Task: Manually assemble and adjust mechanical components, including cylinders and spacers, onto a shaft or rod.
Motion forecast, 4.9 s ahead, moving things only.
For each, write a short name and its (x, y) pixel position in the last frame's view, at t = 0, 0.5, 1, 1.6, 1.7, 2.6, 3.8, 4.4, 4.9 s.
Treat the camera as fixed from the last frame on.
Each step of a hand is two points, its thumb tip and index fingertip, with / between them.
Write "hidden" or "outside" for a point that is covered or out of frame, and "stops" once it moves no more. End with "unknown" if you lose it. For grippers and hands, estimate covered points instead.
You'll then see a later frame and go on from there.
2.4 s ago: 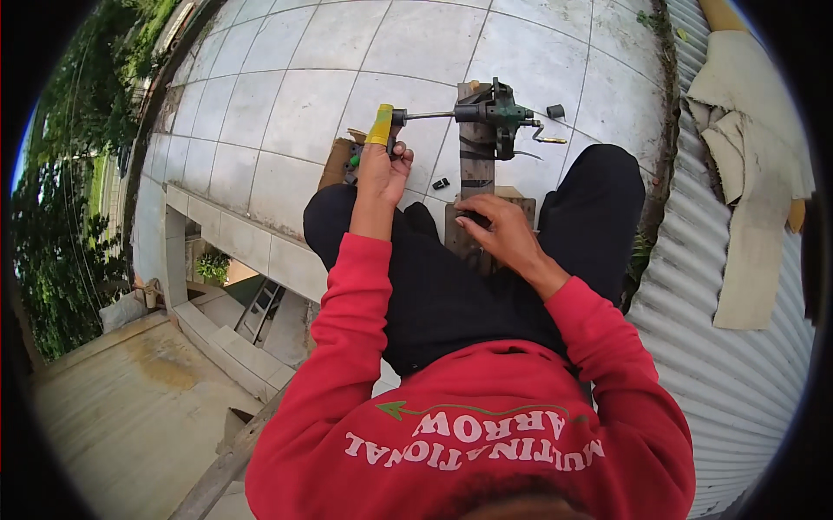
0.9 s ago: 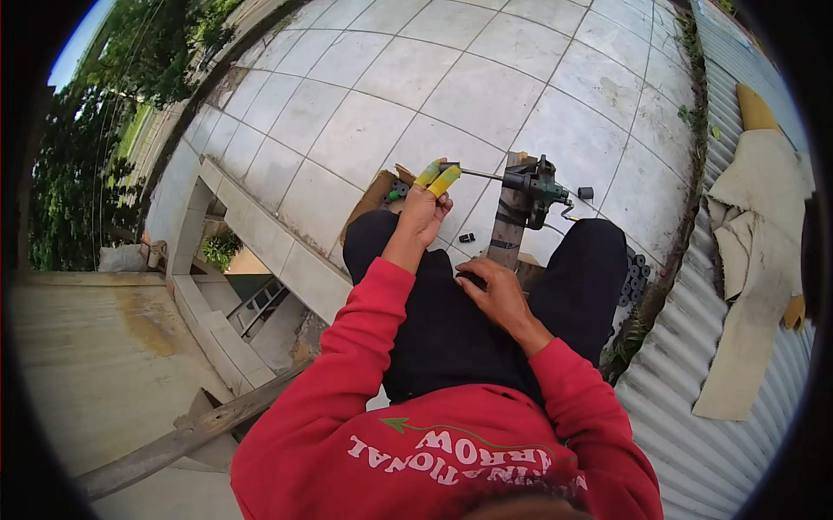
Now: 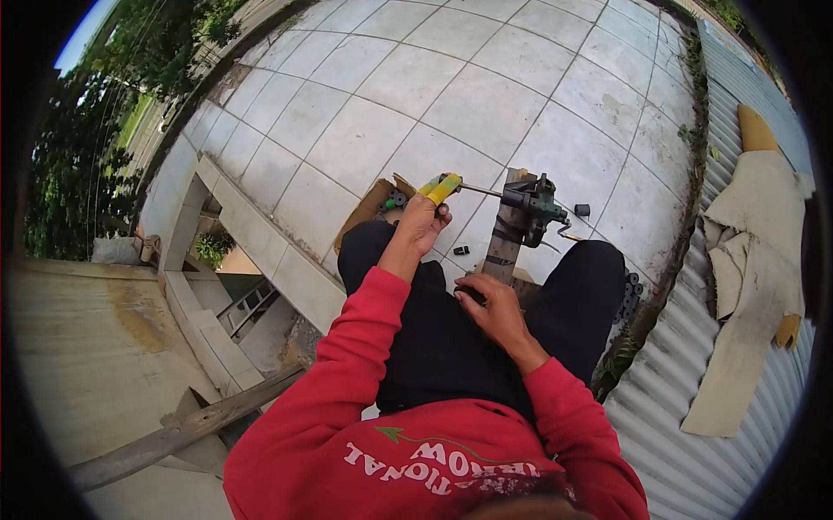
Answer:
dark gray cylindrical spacer: (452, 182) (451, 181) (451, 183) (449, 183) (449, 182) (490, 193) stops
dark gray cylindrical spacer: hidden hidden hidden hidden hidden (481, 269) (435, 185) (448, 183) (455, 184)
left hand: (442, 189)/(447, 180) (441, 193)/(446, 186) (442, 197)/(448, 188) (444, 197)/(447, 189) (445, 195)/(448, 188) (476, 217)/(483, 215) (423, 180)/(428, 188) (432, 191)/(436, 178) (438, 194)/(442, 181)
right hand: (461, 294)/(461, 281) (461, 296)/(461, 282) (459, 296)/(460, 283) (458, 295)/(458, 283) (458, 295)/(458, 282) (478, 278)/(483, 254) (473, 289)/(474, 263) (471, 291)/(471, 270) (469, 291)/(468, 271)

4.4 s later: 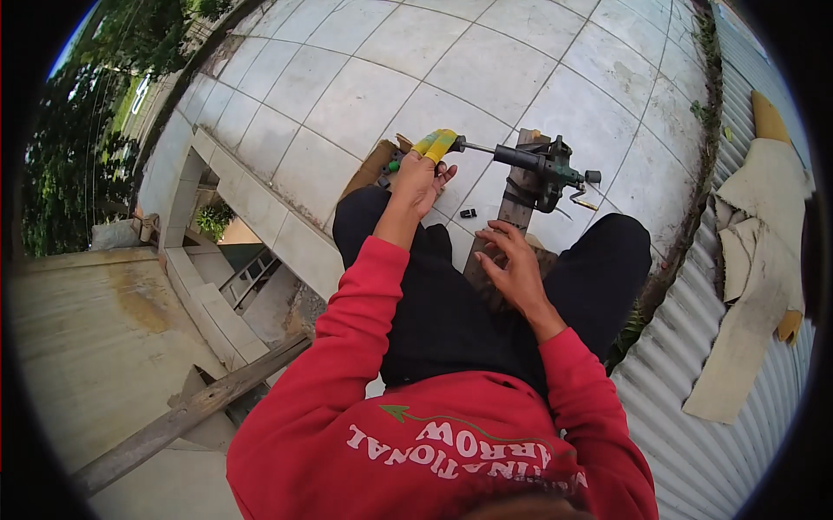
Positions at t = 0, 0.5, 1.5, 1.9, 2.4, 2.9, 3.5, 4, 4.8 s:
dark gray cylindrical spacer: (457, 143) (464, 144) (484, 147) stops
dark gray cylindrical spacer: hidden hidden hidden (433, 178) (444, 147) (447, 146) (446, 142) (438, 139) (436, 140)
left hand: (439, 151)/(443, 138) (446, 154)/(449, 141) (470, 162)/(475, 143) (428, 153)/(436, 156) (438, 139)/(438, 129) stops
right hand: (481, 257)/(481, 234) (479, 257)/(478, 236) (478, 257)/(478, 236) (481, 257)/(480, 236) (458, 330)/(455, 324) (468, 361)/(471, 357) (469, 354)/(474, 351) (469, 347)/(475, 345) (468, 343)/(476, 343)

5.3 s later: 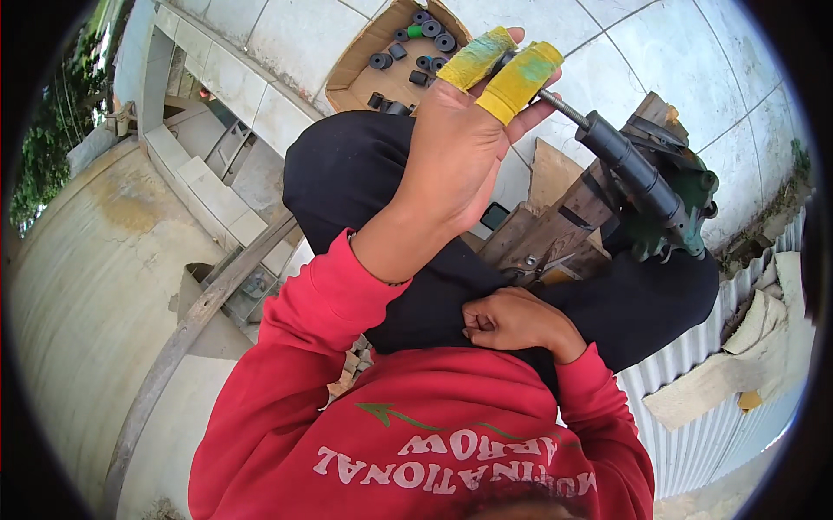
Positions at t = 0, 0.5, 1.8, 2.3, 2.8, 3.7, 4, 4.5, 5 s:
left hand: (522, 69)/(522, 39) (520, 77)/(524, 41) (519, 75)/(525, 43) (532, 65)/(516, 28) (535, 88)/(530, 46) (542, 74)/(535, 47) (540, 72)/(534, 45) (544, 70)/(537, 44) (530, 87)/(540, 37)

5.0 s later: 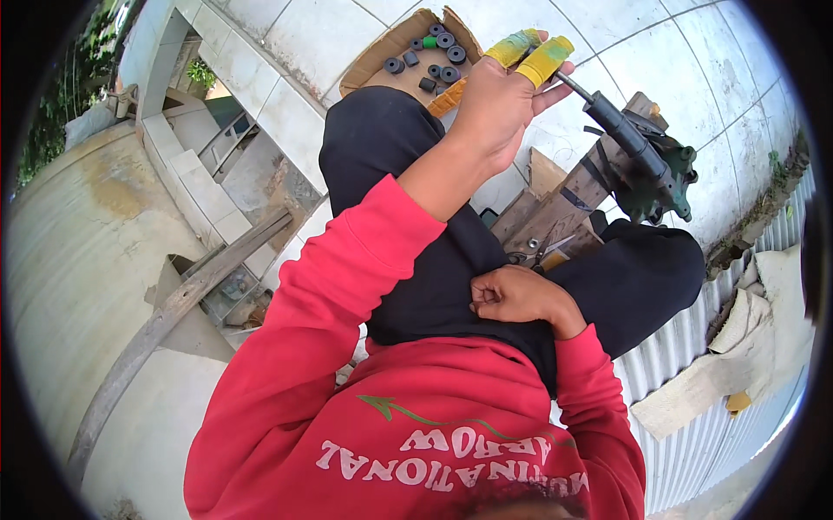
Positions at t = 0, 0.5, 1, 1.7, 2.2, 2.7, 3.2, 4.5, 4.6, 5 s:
dark gray cylindrical spacer: (539, 57) (560, 73) (576, 79) (577, 82) (579, 86) (579, 86) (579, 86) (579, 86) (579, 86) (587, 85)
small metal nut: hidden hidden hidden hidden hidden hidden hidden (585, 218) (618, 192) (570, 55)
left hand: (544, 78)/(553, 41) (550, 53)/(555, 35) (560, 58)/(567, 33) (560, 48)/(567, 37) (483, 24)/(503, 11) (397, 101)/(386, 75) (426, 99)/(420, 78) (570, 98)/(573, 76) (573, 95)/(579, 75) (597, 99)/(602, 78)
right hand: (481, 311)/(488, 306) (492, 293)/(498, 288) (501, 293)/(507, 287) (516, 291)/(524, 291) (627, 265)/(621, 274) (704, 288)/(692, 268) (708, 278)/(703, 263) (585, 225)/(591, 210) (615, 205)/(622, 185) (574, 52)/(571, 40)

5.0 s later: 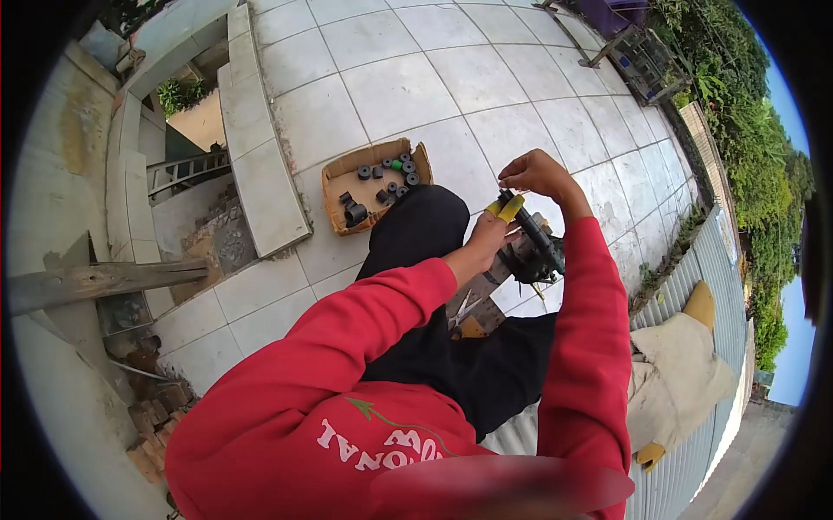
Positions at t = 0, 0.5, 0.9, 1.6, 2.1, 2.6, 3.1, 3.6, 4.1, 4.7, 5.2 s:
right hand: (505, 181)/(503, 176) (498, 193)/(502, 188) (493, 195)/(499, 192) (491, 187)/(502, 190) (493, 168)/(502, 182) (492, 179)/(507, 188) (491, 195)/(500, 189) stops

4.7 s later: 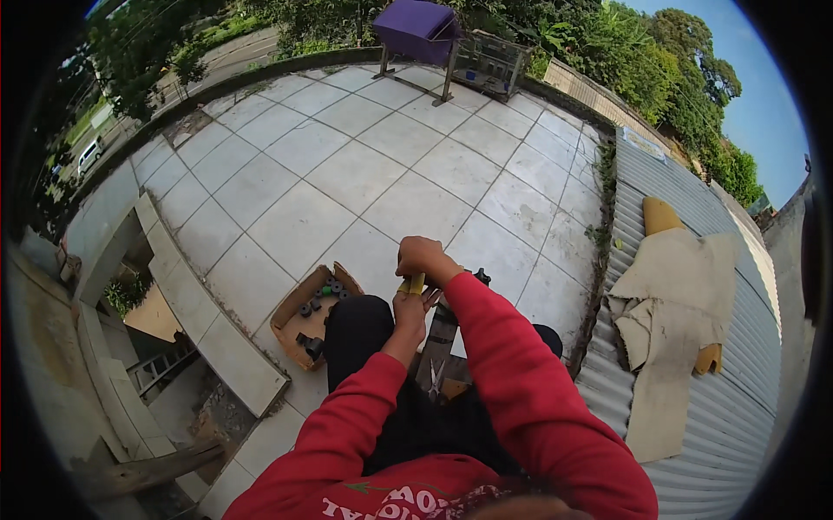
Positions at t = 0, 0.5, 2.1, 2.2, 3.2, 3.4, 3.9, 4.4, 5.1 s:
dark gray cylindrical spacer: hidden hidden (429, 268) (423, 268) (445, 277) stops
left hand: (419, 290)/(420, 273) (419, 290)/(419, 276) (423, 282)/(433, 278) (427, 285)/(437, 281) (313, 343)/(313, 336) (305, 334)/(305, 328) (330, 354)/(328, 345) (315, 340)/(309, 335) (348, 318)/(345, 306)
right hand: (407, 272)/(406, 268) (408, 271)/(407, 267) (410, 274)/(414, 260) (416, 275)/(420, 255) (569, 353)/(571, 348) stops

